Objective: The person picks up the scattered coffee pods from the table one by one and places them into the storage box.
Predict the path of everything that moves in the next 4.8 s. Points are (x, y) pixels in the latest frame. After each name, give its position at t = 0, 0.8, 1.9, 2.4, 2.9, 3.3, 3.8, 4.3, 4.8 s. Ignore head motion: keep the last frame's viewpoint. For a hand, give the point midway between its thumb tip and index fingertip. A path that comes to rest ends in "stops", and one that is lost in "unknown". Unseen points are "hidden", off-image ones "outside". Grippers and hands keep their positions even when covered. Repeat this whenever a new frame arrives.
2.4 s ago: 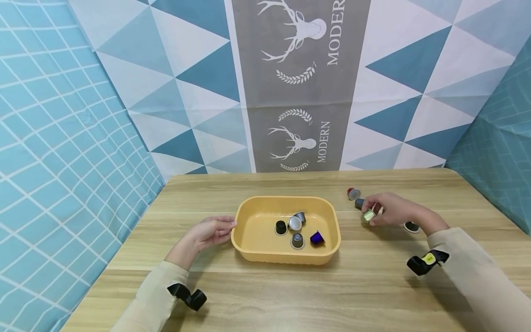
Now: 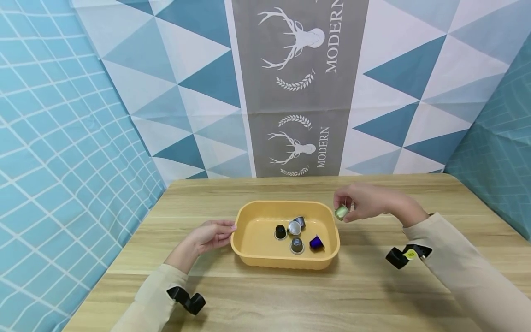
light green coffee pod: (341, 212) (320, 215) (297, 224) (296, 231) (292, 229) stops
right hand: (339, 218) (319, 222) (295, 230) (297, 236) (301, 234) (304, 229) (311, 224) (327, 217) (345, 218)

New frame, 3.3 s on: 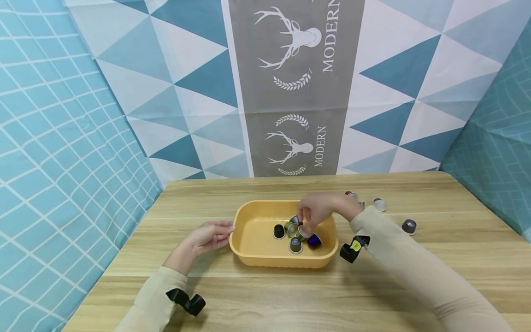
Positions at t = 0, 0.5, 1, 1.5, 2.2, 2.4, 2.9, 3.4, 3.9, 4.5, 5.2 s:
right hand: (303, 228) (310, 223) (326, 216) (344, 217) (359, 218) (363, 218) (376, 217) (389, 215) (397, 216) (403, 225) (399, 226)

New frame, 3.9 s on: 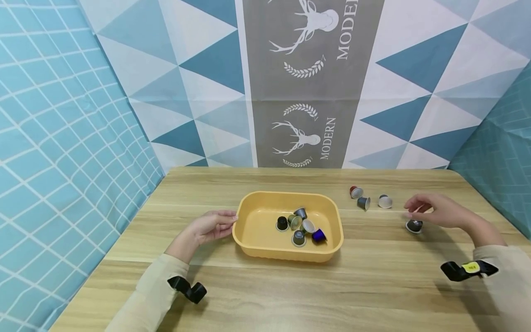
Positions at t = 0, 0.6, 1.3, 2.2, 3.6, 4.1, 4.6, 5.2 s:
black coffee pod: (414, 225) (413, 225) (408, 222) (397, 218) (380, 211) (375, 206) (371, 201) (361, 196)
right hand: (406, 214) (410, 224) (406, 225) (395, 221) (377, 216) (372, 210) (368, 204) (356, 199)

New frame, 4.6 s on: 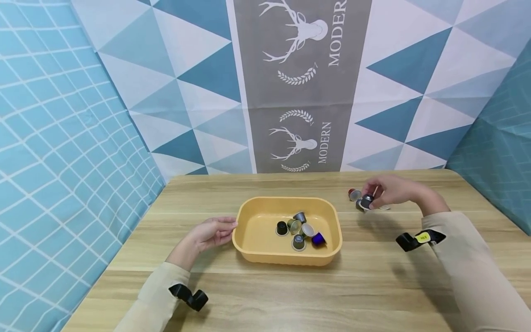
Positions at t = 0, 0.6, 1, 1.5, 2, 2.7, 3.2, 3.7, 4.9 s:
black coffee pod: (366, 202) (355, 197) (345, 194) (327, 198) (309, 202) (286, 206) (283, 217) stops
right hand: (364, 206) (352, 200) (343, 198) (325, 201) (306, 204) (282, 209) (279, 220) (280, 217) (301, 210)

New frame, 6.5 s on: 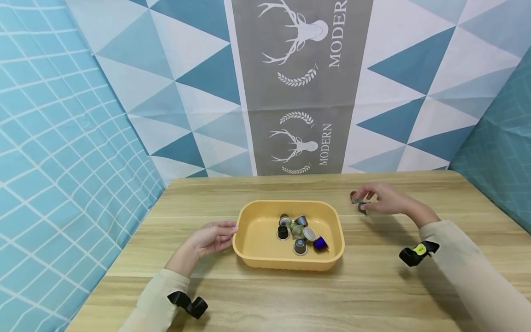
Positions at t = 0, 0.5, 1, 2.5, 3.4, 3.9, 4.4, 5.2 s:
gray coffee pod: (363, 207) (362, 205) (362, 206) (353, 204) (335, 204) (318, 200) (301, 200) (278, 212)
right hand: (357, 205) (359, 208) (358, 209) (349, 208) (330, 209) (312, 205) (295, 204) (272, 216)

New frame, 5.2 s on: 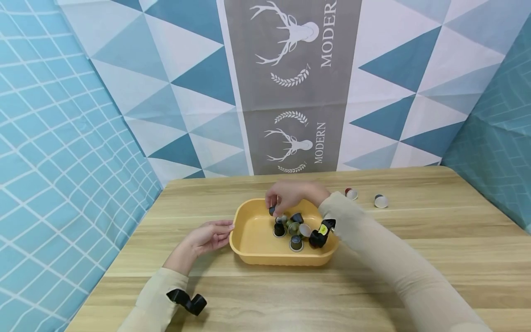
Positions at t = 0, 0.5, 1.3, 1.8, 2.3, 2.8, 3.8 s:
gray coffee pod: (273, 209) (266, 215) (268, 223) stops
right hand: (268, 213) (262, 220) (266, 222) (277, 216) (298, 205) (317, 197) (336, 191)

